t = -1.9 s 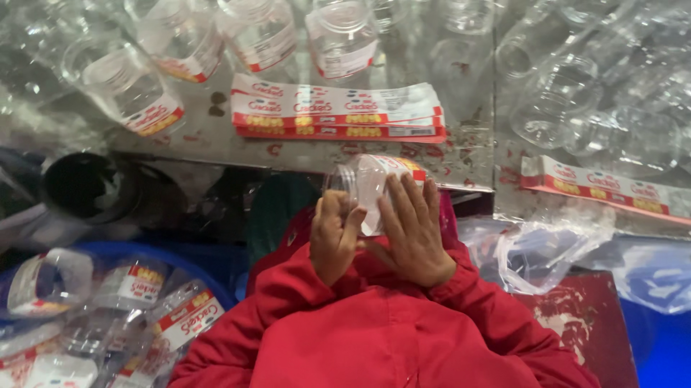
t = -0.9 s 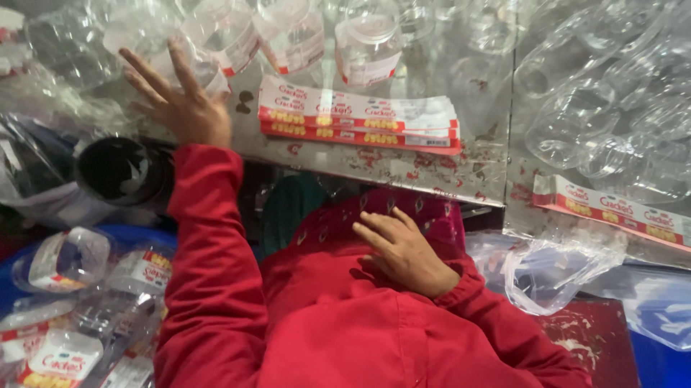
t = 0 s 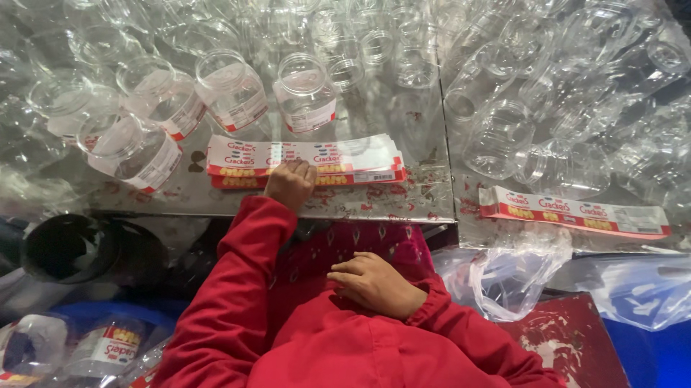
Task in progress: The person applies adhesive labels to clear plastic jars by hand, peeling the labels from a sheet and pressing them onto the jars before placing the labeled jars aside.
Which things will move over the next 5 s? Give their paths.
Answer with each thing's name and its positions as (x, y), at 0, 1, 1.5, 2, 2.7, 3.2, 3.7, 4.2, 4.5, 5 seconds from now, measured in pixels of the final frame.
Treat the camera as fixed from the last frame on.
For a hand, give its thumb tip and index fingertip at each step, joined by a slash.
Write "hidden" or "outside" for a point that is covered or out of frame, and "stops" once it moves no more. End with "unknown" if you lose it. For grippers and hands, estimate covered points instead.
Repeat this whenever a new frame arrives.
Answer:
red and white Crackers label: (302, 157) (367, 277) (381, 281) (397, 285) (382, 264) (427, 243) (374, 257) (376, 255) (408, 239) (414, 238)
left hand: (307, 173)/(308, 168) (367, 278)/(369, 268) (375, 290)/(373, 261) (368, 295)/(367, 285) (372, 289)/(358, 222) (309, 261)/(305, 262) (328, 256)/(336, 257) (380, 270)/(375, 266) (401, 253)/(404, 248) (406, 249)/(408, 230)
right hand: (340, 295)/(330, 276) (382, 258)/(380, 239) (442, 231)/(429, 241) (458, 245)/(460, 244) (445, 249)/(447, 249) (568, 230)/(569, 231) (426, 239)/(423, 225) (397, 252)/(398, 228) (420, 232)/(417, 222) (469, 215)/(458, 226)

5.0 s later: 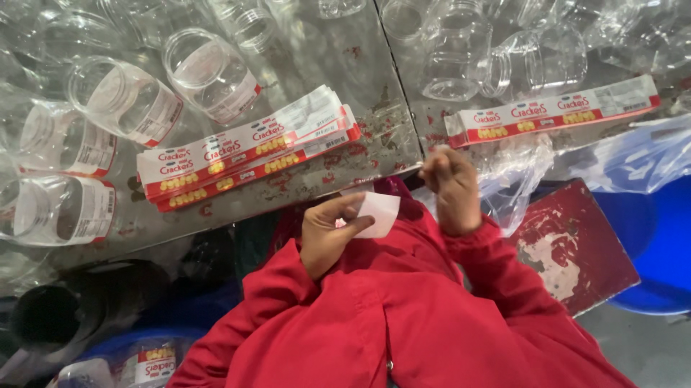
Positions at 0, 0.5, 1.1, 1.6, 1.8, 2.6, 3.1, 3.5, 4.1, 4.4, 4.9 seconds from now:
clear plastic jar: (246, 19) (246, 19) (246, 19) outside (268, 47) (302, 229) (304, 226) (300, 219) (302, 190) (289, 226) (83, 233)
red and white Crackers label: (375, 213) (383, 207) (381, 201) (444, 154) (470, 167) (324, 200) (321, 217) (300, 197) (319, 176) (315, 220) (108, 226)
left hand: (372, 222)/(369, 200) (380, 215)/(377, 195) (381, 176)/(379, 188) (261, 70)/(261, 53) (283, 88)/(269, 60) (252, 193)/(284, 167) (293, 221)/(287, 169) (270, 199)/(269, 201) (310, 220)/(289, 215) (298, 239)/(274, 239) (116, 209)/(107, 240)
right hand: (432, 162)/(423, 178) (454, 172)/(458, 171) (462, 182)/(461, 155) (449, 143)/(433, 145) (490, 137)/(483, 132) (347, 184)/(336, 169) (354, 202)/(348, 195) (335, 217)/(346, 162) (326, 197)/(315, 183) (339, 176)/(332, 149) (329, 182)/(319, 173)

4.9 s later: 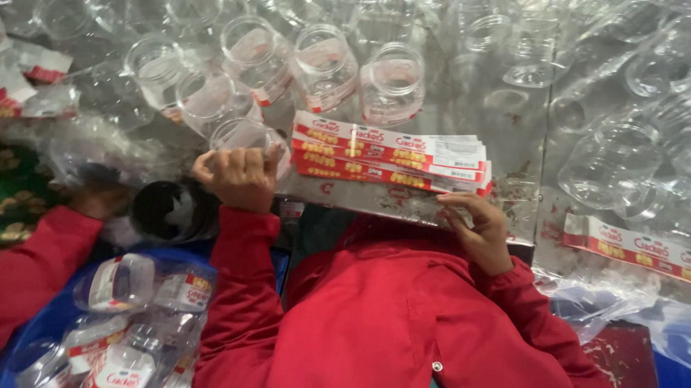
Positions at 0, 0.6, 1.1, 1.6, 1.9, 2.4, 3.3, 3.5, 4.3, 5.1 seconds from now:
red and white Crackers label: (387, 141) (387, 141) (381, 142) (424, 199) (409, 202) (405, 197) (393, 201) (399, 211) (404, 220) (416, 225)
left hand: (278, 143)/(256, 163) (385, 161)/(380, 142) (386, 152)/(384, 155) (425, 232)/(424, 224) (429, 228)/(434, 222) (426, 228)/(432, 196) (436, 234)/(439, 218) (436, 236)/(443, 215) (386, 172)/(382, 148) (373, 149)/(367, 130)
right hand: (448, 210)/(445, 198) (440, 220)/(436, 208) (436, 229)/(434, 219) (463, 215)/(473, 192) (446, 220)/(452, 200) (521, 193)/(501, 195) (437, 219)/(438, 204) (488, 199)/(466, 198) (437, 231)/(432, 224) (438, 235)/(432, 225)

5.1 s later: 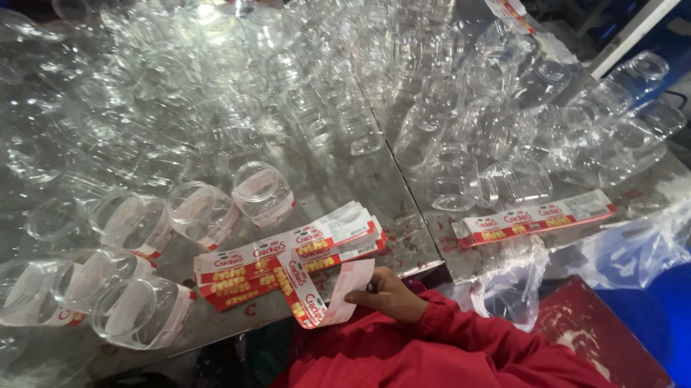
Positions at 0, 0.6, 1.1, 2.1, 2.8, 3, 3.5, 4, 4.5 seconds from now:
red and white Crackers label: (322, 302) (310, 303) (309, 307) (354, 283) (352, 283) (353, 284) (344, 357) (345, 386) (403, 282)
left hand: (252, 262)/(238, 249) (257, 277)/(245, 268) (294, 300)/(285, 294) (340, 302)/(342, 303) (371, 312)/(373, 299) (371, 314)/(374, 301) outside (353, 359)/(353, 353) (250, 235)/(222, 214)
right hand: (349, 298)/(342, 291) (344, 296)/(335, 292) (344, 297)/(337, 295) (386, 291)/(379, 280) (370, 299)/(367, 289) (375, 295)/(374, 295) (501, 243)/(493, 253) (425, 271)/(424, 250) (405, 271)/(398, 244)

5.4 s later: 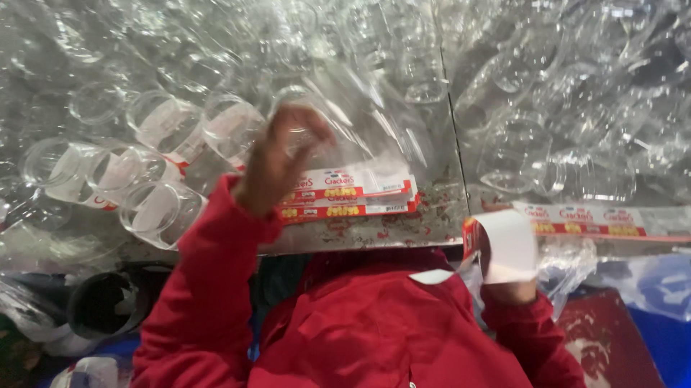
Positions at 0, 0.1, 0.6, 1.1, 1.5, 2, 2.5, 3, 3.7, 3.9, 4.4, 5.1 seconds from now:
clear plastic jar: (362, 119) (395, 243) (398, 261) (385, 263) (378, 263) (378, 259) (370, 257) (378, 227) (367, 162) (361, 113) stops
red and white Crackers label: (480, 246) (486, 244) (458, 254) (449, 225) (409, 245) (394, 264) (381, 241) (389, 218) (370, 158) (365, 130) (359, 137) (359, 137)
red and white Crackers label: hidden hidden (329, 178) (329, 178) (329, 178) (329, 178) (329, 178) (329, 178) (329, 178) (329, 178) (334, 177) (346, 221)
left hand: (317, 139)/(316, 123) (353, 206)/(360, 184) (391, 274)/(383, 209) (363, 245)/(377, 201) (346, 231)/(358, 204) (361, 258)/(363, 206) (337, 241)/(337, 233) (363, 261)/(349, 254) (365, 181)/(365, 183) (354, 124)/(358, 116) (336, 195)/(338, 187) (375, 248)/(367, 241)
right hand: (483, 229)/(483, 213) (480, 230)/(478, 220) (467, 232)/(463, 223) (474, 223)/(472, 219) (444, 238)/(440, 223) (425, 261)/(418, 251) (392, 269)/(420, 220) (392, 251)/(389, 239) (433, 193)/(437, 176) (433, 196)/(434, 183) (425, 197)/(423, 190) (410, 232)/(427, 194)

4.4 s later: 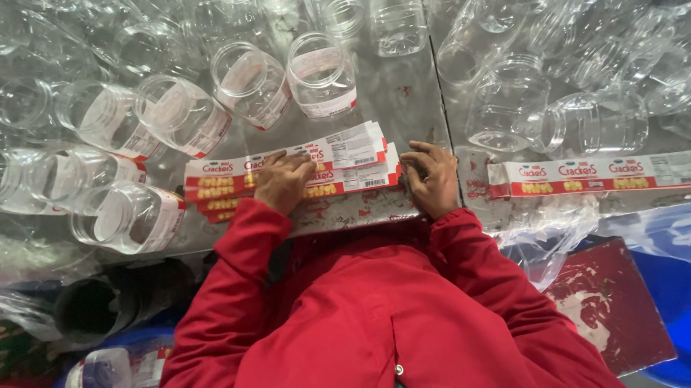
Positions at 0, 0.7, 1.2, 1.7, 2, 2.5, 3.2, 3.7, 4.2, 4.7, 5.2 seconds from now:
red and white Crackers label: (289, 164) (301, 218) (310, 243) (278, 251) (300, 253) (307, 259) (281, 246) (331, 265) (350, 261) (340, 259) (363, 236)
left hand: (313, 171)/(315, 162) (358, 226)/(348, 220) (366, 247)/(359, 234) (368, 242)/(370, 232) (366, 243)/(364, 219) (364, 253)/(364, 239) (203, 265)/(201, 259) (374, 239)/(372, 233) (385, 239)/(388, 227) (383, 243)/(389, 226) (364, 231)/(363, 208)
right hand: (409, 165)/(406, 156) (391, 208)/(407, 163) (383, 212)/(389, 173) (362, 235)/(361, 218) (446, 178)/(431, 188) (407, 197)/(409, 195) (490, 194)/(491, 191) (378, 241)/(378, 228) (410, 213)/(409, 200) (403, 216)/(397, 213) (529, 221)/(527, 215)

